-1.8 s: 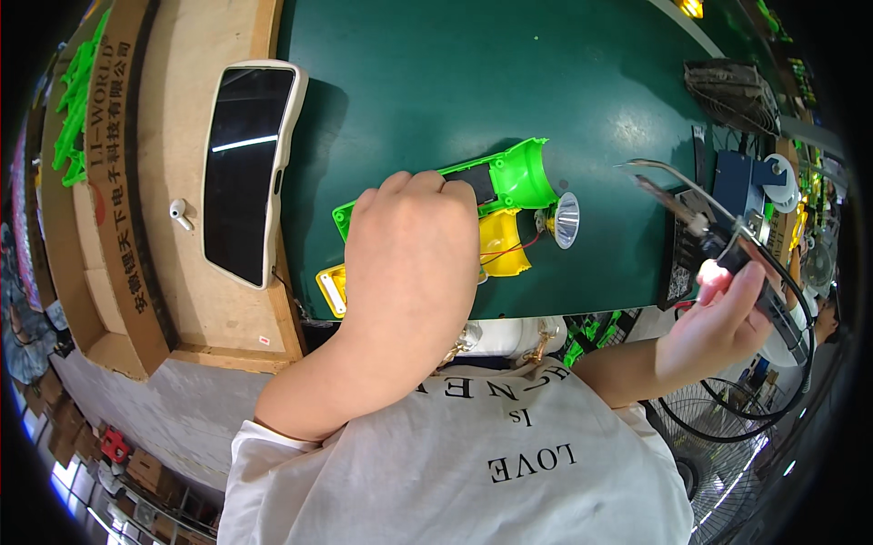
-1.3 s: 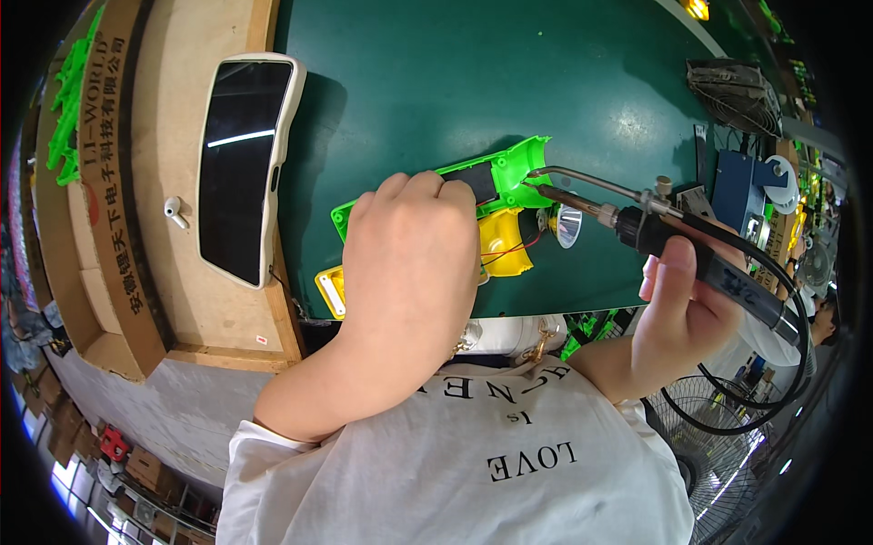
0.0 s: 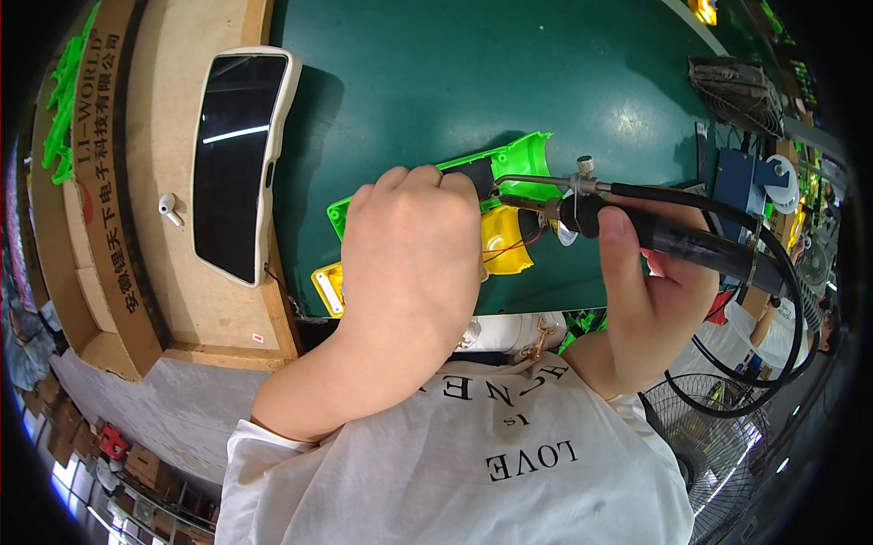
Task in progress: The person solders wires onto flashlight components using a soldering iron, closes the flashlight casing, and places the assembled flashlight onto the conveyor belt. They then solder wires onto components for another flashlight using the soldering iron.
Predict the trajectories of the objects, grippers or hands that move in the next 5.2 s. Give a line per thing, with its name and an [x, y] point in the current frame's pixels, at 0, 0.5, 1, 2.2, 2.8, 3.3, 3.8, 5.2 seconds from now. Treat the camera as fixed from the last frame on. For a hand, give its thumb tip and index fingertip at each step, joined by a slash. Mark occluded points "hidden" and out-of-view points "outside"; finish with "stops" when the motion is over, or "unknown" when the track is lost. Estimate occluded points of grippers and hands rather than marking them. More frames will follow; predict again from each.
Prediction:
soldering iron with solder feed tube: [636, 228] [636, 228] [637, 225] [637, 224] [638, 224] [635, 221] [632, 221] [704, 203]
right hand: [598, 210]/[620, 194] [608, 220]/[618, 198] [609, 218]/[619, 196] [614, 212]/[622, 197] [614, 210]/[625, 197] [616, 209]/[623, 194] [611, 208]/[622, 191] [721, 206]/[713, 195]

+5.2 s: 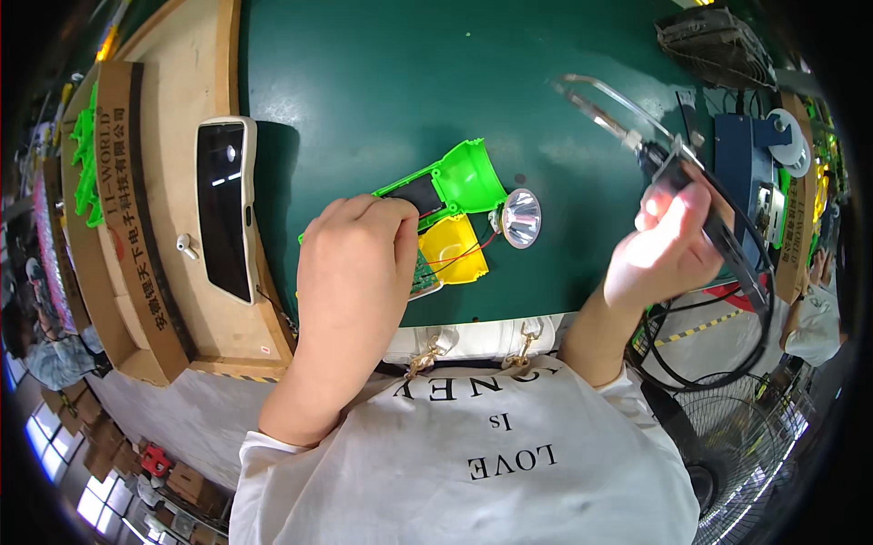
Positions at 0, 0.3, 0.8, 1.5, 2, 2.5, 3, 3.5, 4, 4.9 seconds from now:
soldering iron with solder feed tube: [675, 177] [602, 233] [562, 219] [556, 218] [586, 222] [668, 127] [664, 134] [667, 132] [664, 142] [675, 220]
green flashlight casing half: [412, 200] [405, 200] [405, 198] [406, 196] [406, 196] [409, 198] [407, 201] [403, 203] [415, 243] [331, 15]
yellow flashlight body with circuit board and reflector: [423, 264] [423, 264] [423, 264] [423, 264] [423, 264] [423, 264] [423, 264] [423, 264] [423, 264] [348, 34]
left hand: [405, 225]/[402, 220] [403, 222]/[401, 223] [403, 224]/[404, 218] [402, 223]/[403, 215] [401, 223]/[402, 216] [401, 223]/[402, 215] [389, 218]/[383, 206] [390, 210]/[380, 162] [389, 254]/[393, 230] [369, 55]/[309, 15]
right hand: [693, 176]/[688, 166] [572, 226]/[595, 202] [513, 206]/[542, 192] [505, 206]/[538, 194] [563, 204]/[578, 190] [688, 125]/[669, 123] [685, 131]/[664, 123] [685, 129]/[665, 123] [682, 140]/[670, 125] [670, 221]/[674, 207]

